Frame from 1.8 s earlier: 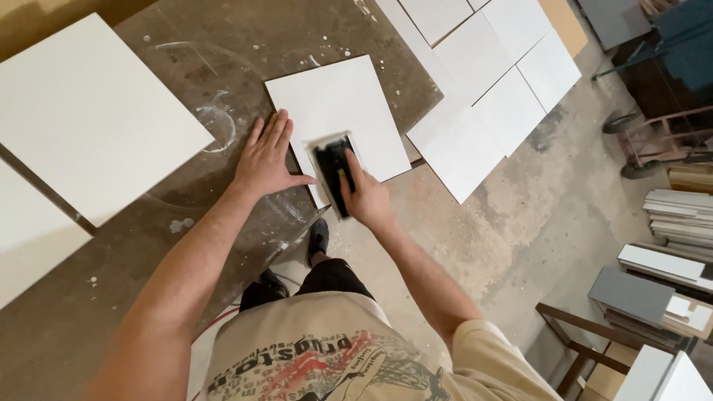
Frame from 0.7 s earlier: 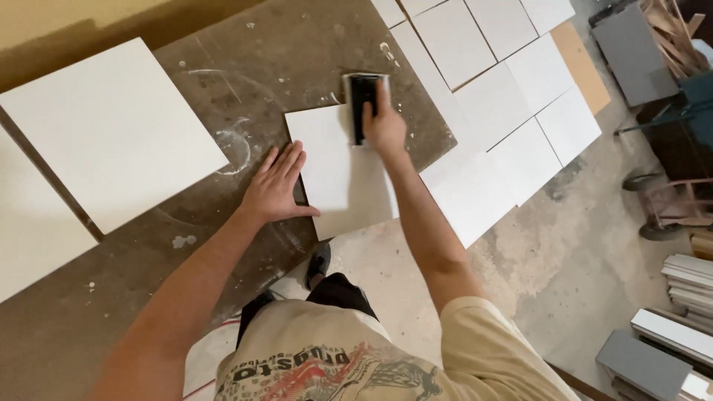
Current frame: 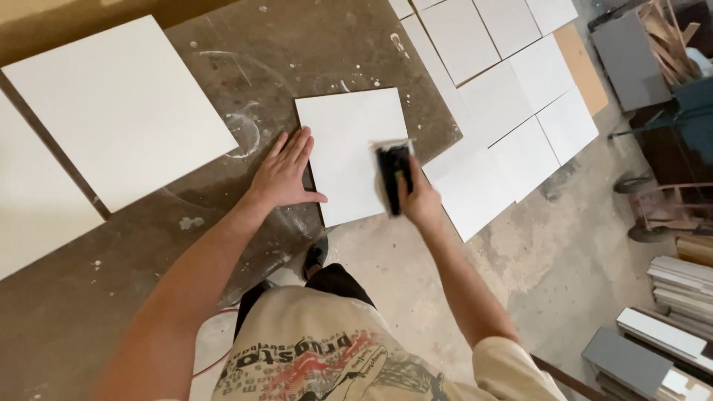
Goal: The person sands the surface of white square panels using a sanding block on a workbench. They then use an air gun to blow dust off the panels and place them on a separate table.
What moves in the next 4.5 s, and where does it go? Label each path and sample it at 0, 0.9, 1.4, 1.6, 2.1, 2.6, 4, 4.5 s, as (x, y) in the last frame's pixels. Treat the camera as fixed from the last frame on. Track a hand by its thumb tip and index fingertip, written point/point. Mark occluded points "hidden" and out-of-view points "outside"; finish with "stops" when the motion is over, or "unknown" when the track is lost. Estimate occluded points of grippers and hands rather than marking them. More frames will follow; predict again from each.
black sanding block: (394, 176) (430, 119) (430, 119) (430, 119) (430, 119) (432, 119) (376, 121) (339, 154)
white square panel: (356, 156) (360, 154) (366, 171) (362, 175) (346, 179) (353, 184) (344, 185) (350, 182)
left hand: (328, 205)/(313, 140) (331, 114)/(332, 98) (346, 130)/(323, 117) (322, 200)/(309, 204) (347, 236)/(353, 249) (323, 211)/(316, 162) (323, 217)/(308, 156) (321, 216)/(306, 156)
right hand: (399, 179)/(409, 155) (461, 156)/(473, 153) (410, 190)/(418, 189) (396, 121)/(411, 109) (305, 144)/(307, 119) (436, 114)/(449, 108) (376, 117)/(392, 104) (339, 154)/(355, 139)

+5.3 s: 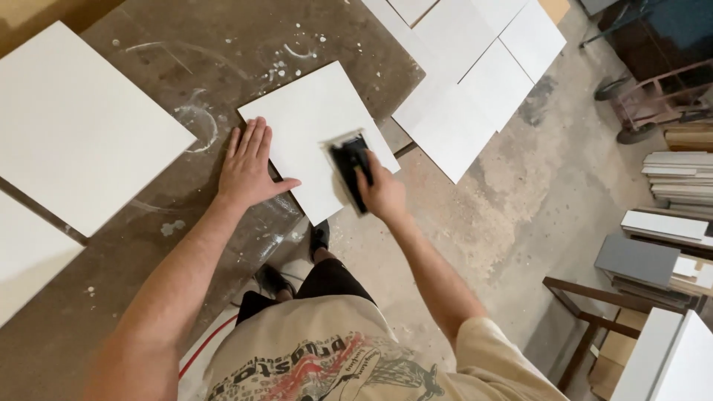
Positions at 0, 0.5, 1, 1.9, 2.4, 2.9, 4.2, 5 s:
black sanding block: (353, 170) (373, 130) (310, 91) (341, 170) (378, 62) (385, 68) stops
white square panel: (320, 141) (320, 143) (320, 145) (320, 144) (325, 145) (322, 146) (82, 372) (82, 372)
white square panel: (25, 254) (25, 254) (25, 254) (25, 254) (25, 254) (25, 254) outside (109, 229)
left hand: (301, 187)/(269, 130) (303, 187)/(271, 130) (302, 185)/(271, 130) (300, 186)/(268, 130) (297, 175)/(266, 130) (291, 165)/(261, 162) outside (121, 243)/(100, 238)
right hand: (355, 173)/(366, 150) (377, 129)/(387, 112) (312, 89)/(321, 69) (348, 175)/(352, 149) (382, 50)/(393, 32) (372, 143)/(375, 127) (42, 251)/(74, 213) (236, 202)/(250, 182)

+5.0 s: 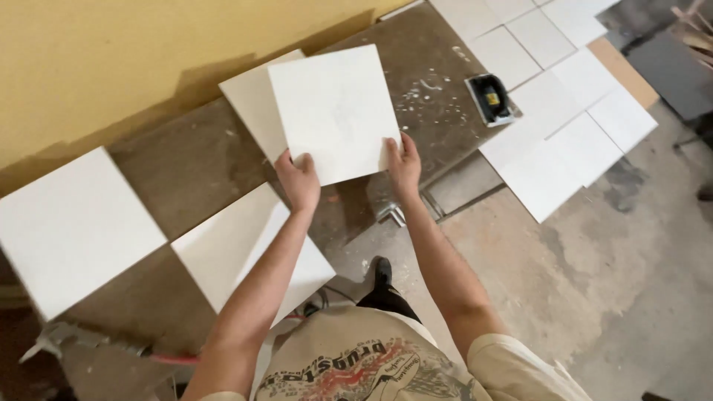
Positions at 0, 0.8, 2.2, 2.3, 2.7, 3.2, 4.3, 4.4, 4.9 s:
black sanding block: (490, 99) (488, 98) (412, 130) (438, 141) (434, 147) (469, 153) (459, 171) (470, 137) (450, 98)
white square panel: (335, 115) (464, 123) (444, 104) stops
left hand: (306, 157)/(294, 152) (420, 150)/(408, 117) (412, 160)/(394, 117) stops
right hand: (390, 138)/(398, 134) (496, 101)/(518, 87) (418, 122)/(425, 105) (443, 133)/(452, 117) (439, 141)/(447, 124) (473, 145)/(482, 130) (463, 167)/(471, 151) (475, 132)/(483, 119) (453, 89)/(462, 78)

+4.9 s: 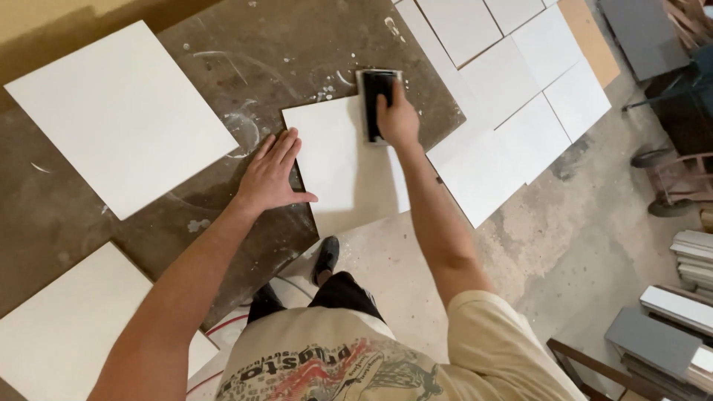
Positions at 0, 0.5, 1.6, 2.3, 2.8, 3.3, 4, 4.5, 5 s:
black sanding block: (380, 105) (352, 117) (401, 168) (434, 90) (434, 90) (434, 90) (426, 109) (384, 140) (357, 127)
white square panel: (346, 165) (349, 165) (348, 165) (355, 162) (371, 175) (345, 168) (353, 177) stops
left hand: (319, 205)/(300, 143) (319, 206)/(299, 143) (321, 206)/(301, 144) (310, 144)/(300, 116) (341, 147)/(315, 142) (355, 223)/(363, 233) (320, 210)/(306, 156) stops
right hand: (382, 96)/(395, 81) (354, 112)/(366, 94) (404, 165)/(415, 147) (464, 159)/(473, 157) (430, 189)/(433, 186) (314, 117)/(311, 108) (431, 104)/(445, 99) (383, 134)/(401, 125) (357, 127)/(368, 113)

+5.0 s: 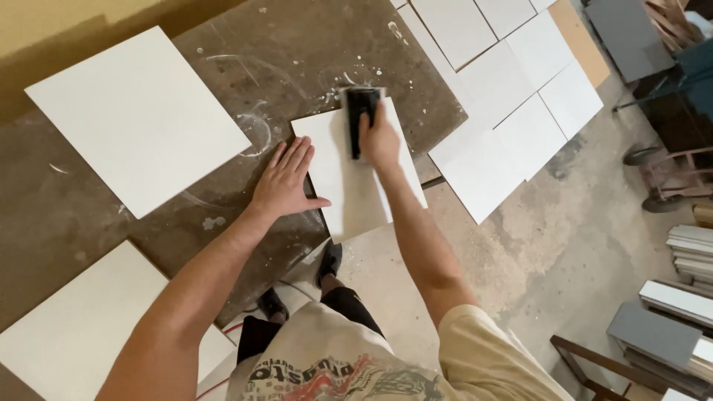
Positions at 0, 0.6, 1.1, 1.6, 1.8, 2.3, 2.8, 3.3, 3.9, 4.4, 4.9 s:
black sanding block: (363, 121) (386, 157) (399, 156) (384, 188) (406, 162) (395, 120) (379, 159) (365, 117) (432, 107) stops
white square panel: (360, 168) (358, 168) (354, 168) (359, 165) (358, 165) (360, 165) (359, 165) (355, 170) (368, 168) (365, 167) (53, 225)
left hand: (332, 207)/(313, 148) (331, 207)/(311, 148) (331, 207)/(311, 148) (329, 206)/(311, 146) (332, 205)/(314, 147) (331, 206)/(312, 147) (332, 205)/(312, 144) (327, 205)/(308, 141) (327, 191)/(304, 144) (329, 191)/(301, 185) (4, 266)/outside
right hand: (363, 122)/(373, 108) (386, 155)/(398, 142) (402, 153)/(414, 139) (387, 190)/(398, 172) (410, 160)/(421, 146) (402, 116)/(413, 102) (383, 159)/(394, 143) (369, 112)/(380, 98) (438, 100)/(450, 90) (411, 171)/(414, 168) (141, 216)/(161, 180)

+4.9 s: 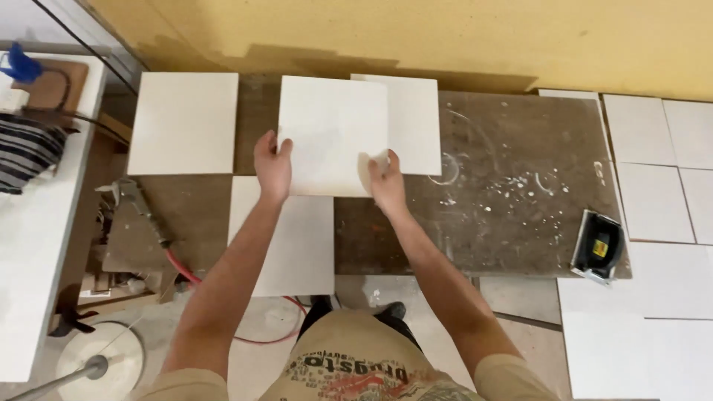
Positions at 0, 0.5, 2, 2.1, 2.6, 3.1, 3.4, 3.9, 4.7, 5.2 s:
black sanding block: (598, 246) (598, 246) (598, 246) (598, 246) (569, 250) (525, 209) (518, 255) (541, 222) (531, 261) (515, 252)
white square panel: (332, 136) (281, 116) (325, 124) stops
white square panel: (410, 125) (410, 125) (502, 235) (508, 237) (506, 237) (500, 234) (499, 228) (498, 227) (503, 227) (505, 227)
left hand: (288, 141)/(271, 133) (263, 127)/(246, 119) (469, 280)/(463, 253) (463, 264)/(465, 236) (461, 244)/(473, 201) (459, 244)/(468, 195) stops
right hand: (371, 162)/(389, 153) (320, 136)/(342, 133) (541, 275)/(548, 275) (557, 277)/(572, 277) (575, 250)/(594, 248) (526, 205)/(546, 203) (523, 255)/(542, 250) (546, 219)/(564, 217) (536, 261)/(554, 258) (518, 258)/(540, 250)

